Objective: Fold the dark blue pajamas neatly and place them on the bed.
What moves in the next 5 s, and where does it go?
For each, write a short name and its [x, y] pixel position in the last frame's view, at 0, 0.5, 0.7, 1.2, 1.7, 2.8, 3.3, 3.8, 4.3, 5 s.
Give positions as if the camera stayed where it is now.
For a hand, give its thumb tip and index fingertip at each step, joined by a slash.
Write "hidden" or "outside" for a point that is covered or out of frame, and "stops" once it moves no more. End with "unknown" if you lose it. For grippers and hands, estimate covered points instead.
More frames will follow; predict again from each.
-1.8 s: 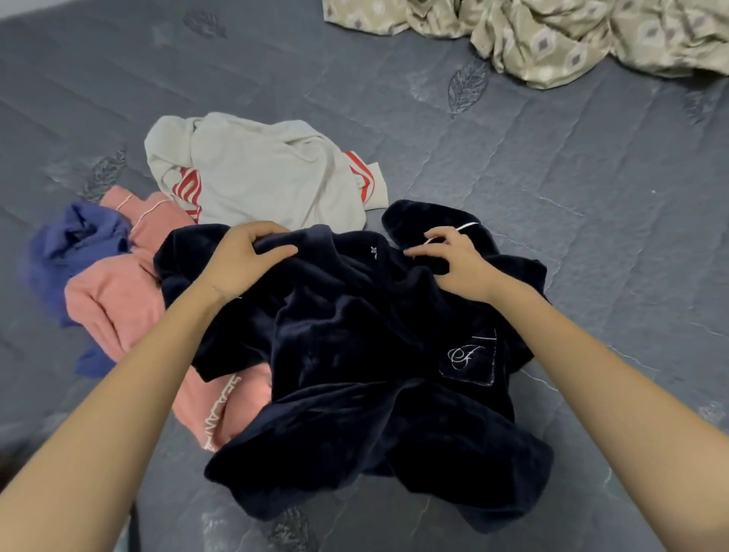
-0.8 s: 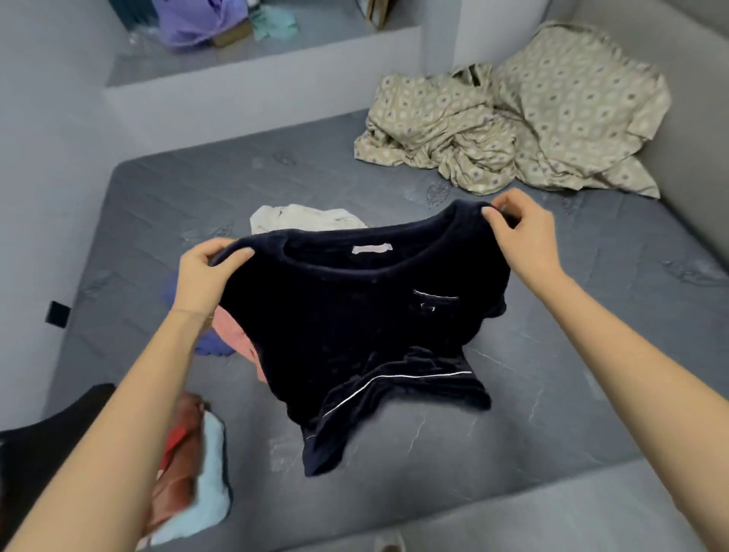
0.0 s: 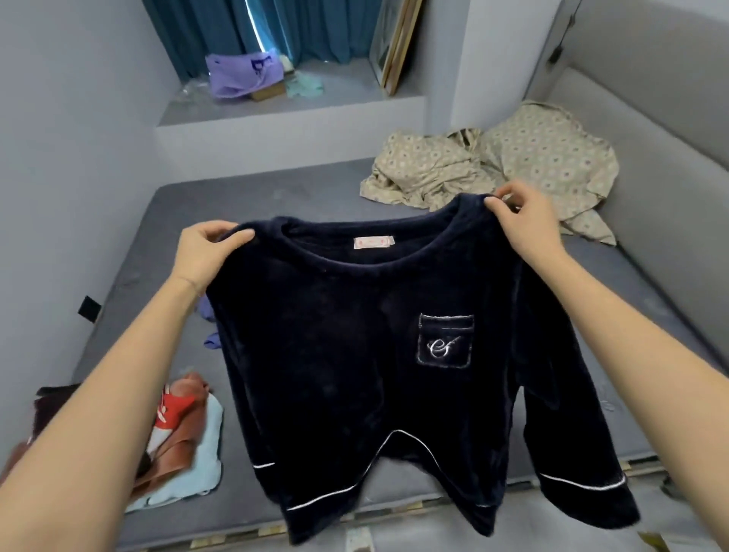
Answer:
dark blue velvet pajama top: [376, 359] [361, 358] [362, 358] [368, 363] [368, 363] [352, 366] [343, 358] [346, 362] [339, 353] [333, 345]
left hand: [254, 231]/[250, 233] [309, 270]/[306, 275] [316, 273]/[315, 275] [321, 283]/[309, 268] [275, 363]/[258, 349] [260, 426]/[254, 416] [229, 398]/[226, 381] [216, 425]/[218, 426] [182, 419]/[180, 418] [250, 341]/[259, 334]
right hand: [486, 198]/[489, 204] [429, 264]/[431, 268] [422, 268]/[424, 272] [394, 281]/[403, 267] [317, 344]/[317, 323] [268, 383]/[269, 387] [276, 355]/[298, 349] [277, 330]/[285, 335] [260, 333]/[262, 323] [261, 347]/[262, 332]

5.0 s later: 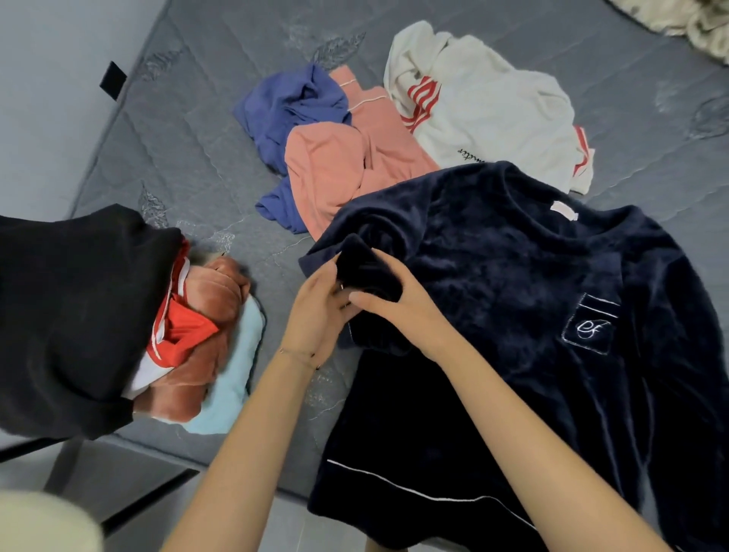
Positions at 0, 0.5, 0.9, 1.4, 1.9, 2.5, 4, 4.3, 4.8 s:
dark blue velvet pajama top: [507, 353] [522, 356] [541, 351] [529, 363] [529, 363] [508, 357] [504, 354] [493, 354] [489, 357]
left hand: [333, 265]/[352, 252] [379, 263]/[364, 246] [473, 186]/[446, 190] [523, 287]/[533, 252] [618, 400]/[649, 365] outside [452, 200]/[446, 206] [439, 209]/[423, 205] [461, 261]/[445, 224]
right hand: [354, 292]/[361, 255] [528, 246]/[519, 239] [640, 269]/[634, 269] [592, 292]/[604, 273] [659, 379]/[698, 363] outside [608, 220]/[615, 231] [609, 225]/[617, 224] [612, 286]/[646, 264]

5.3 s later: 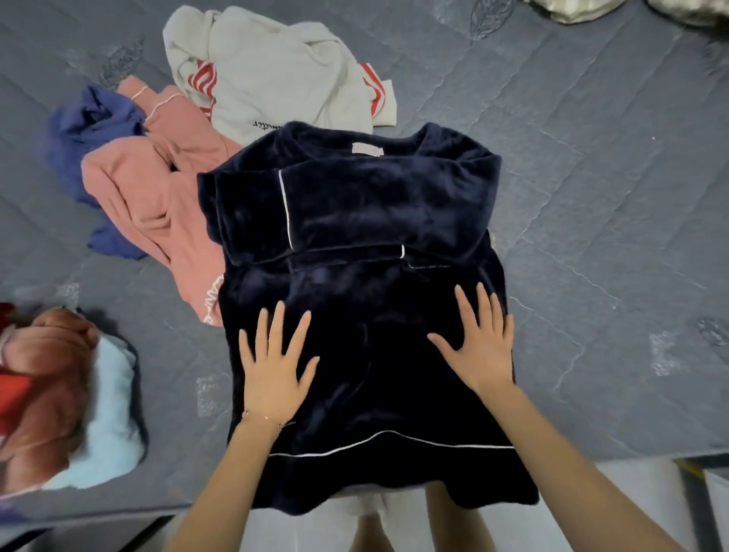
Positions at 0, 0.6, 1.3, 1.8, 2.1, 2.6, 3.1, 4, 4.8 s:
dark blue velvet pajama top: [370, 307] [370, 299] [364, 313] [347, 252] [349, 229] [348, 221] [348, 221] [345, 208] [259, 190]
left hand: [314, 356]/[303, 315] [269, 472]/[234, 440] [259, 467]/[228, 465] [157, 219]/[135, 225] [155, 142]/[144, 156] [296, 172]/[298, 156] [326, 156]/[317, 128] [466, 305]/[452, 243] [295, 241]/[232, 204]
right hand: [431, 333]/[463, 288] [473, 440]/[522, 427] [495, 438]/[514, 452] [517, 215]/[523, 234] [519, 135]/[522, 152] [447, 151]/[454, 143] [437, 155]/[464, 131] [483, 144]/[463, 154] [239, 92]/[285, 80]

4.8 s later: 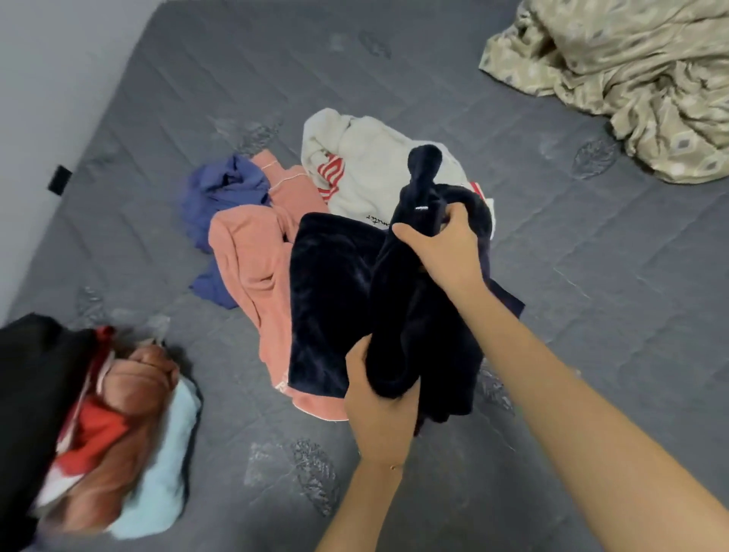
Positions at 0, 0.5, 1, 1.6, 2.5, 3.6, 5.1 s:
dark blue velvet pajama top: [393, 307] [364, 312] [357, 310] [363, 311] [309, 329] outside outside
left hand: [419, 364]/[383, 330] [298, 375]/[289, 384] [347, 332]/[343, 295] [318, 334]/[288, 320] [234, 377]/[203, 326] outside outside
right hand: [398, 221]/[433, 214] [301, 282]/[308, 244] [360, 281]/[367, 256] [406, 262]/[441, 248] [359, 294]/[388, 262] outside outside

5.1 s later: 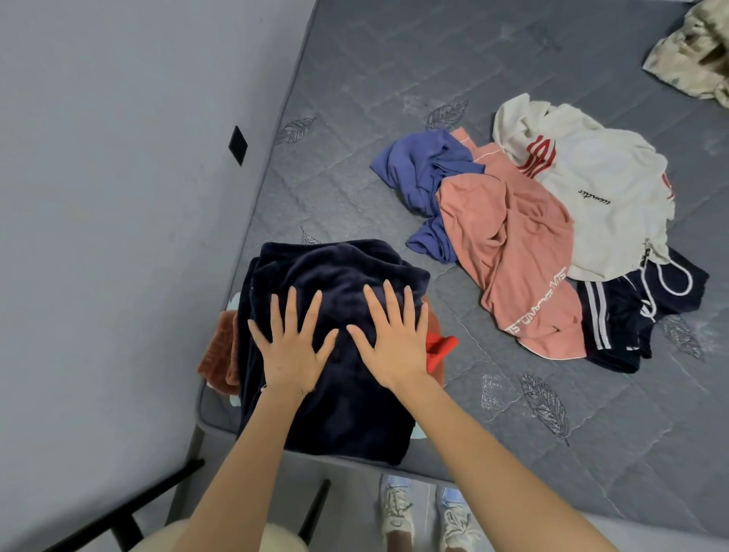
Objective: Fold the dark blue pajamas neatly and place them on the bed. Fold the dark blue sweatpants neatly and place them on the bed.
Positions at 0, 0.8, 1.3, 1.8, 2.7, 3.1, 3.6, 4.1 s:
dark blue sweatpants with white stripes: [632, 307] [632, 307] [632, 307] [632, 307] [622, 323] [684, 325] outside outside
left hand: [333, 327]/[313, 297] [486, 314]/[458, 262] [655, 304]/[630, 258] [635, 373]/[650, 330] outside outside outside unknown
right hand: [354, 324]/[369, 285] [544, 330]/[567, 274] [720, 327]/outside [659, 332]/[689, 299] outside outside outside outside

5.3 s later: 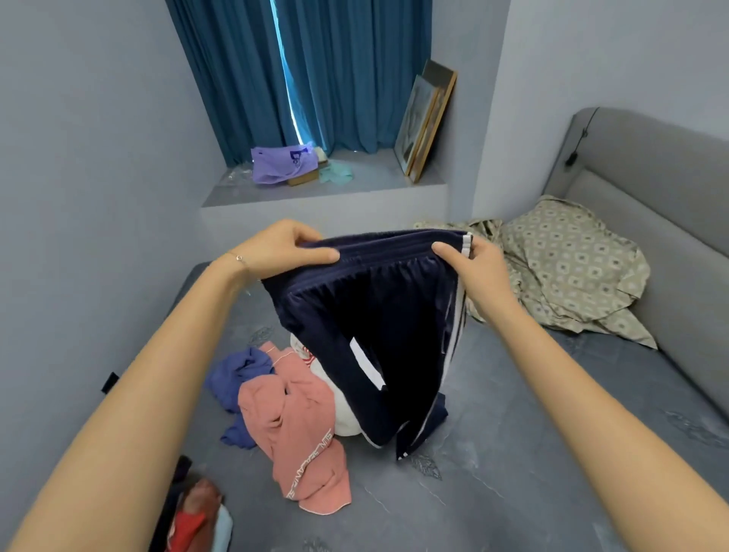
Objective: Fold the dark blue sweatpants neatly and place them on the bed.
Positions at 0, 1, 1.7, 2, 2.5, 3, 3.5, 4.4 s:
dark blue sweatpants with white stripes: [387, 336] [426, 413] [382, 337] [371, 306] [385, 301] [374, 285] [379, 303] [349, 304]
left hand: [340, 256]/[325, 267] [245, 148]/[244, 147] [236, 72]/[232, 100] [291, 91]/[281, 123] [382, 124]/[399, 78] [328, 103]/[345, 108] [372, 167]/[368, 153] [267, 256]/[274, 260]
right hand: [433, 245]/[435, 241] [591, 125]/[622, 115] [489, 82]/[490, 81] [431, 98]/[437, 112] [381, 63]/[393, 93] [392, 88]/[386, 90] [382, 114]/[408, 124] [517, 153]/[513, 156]

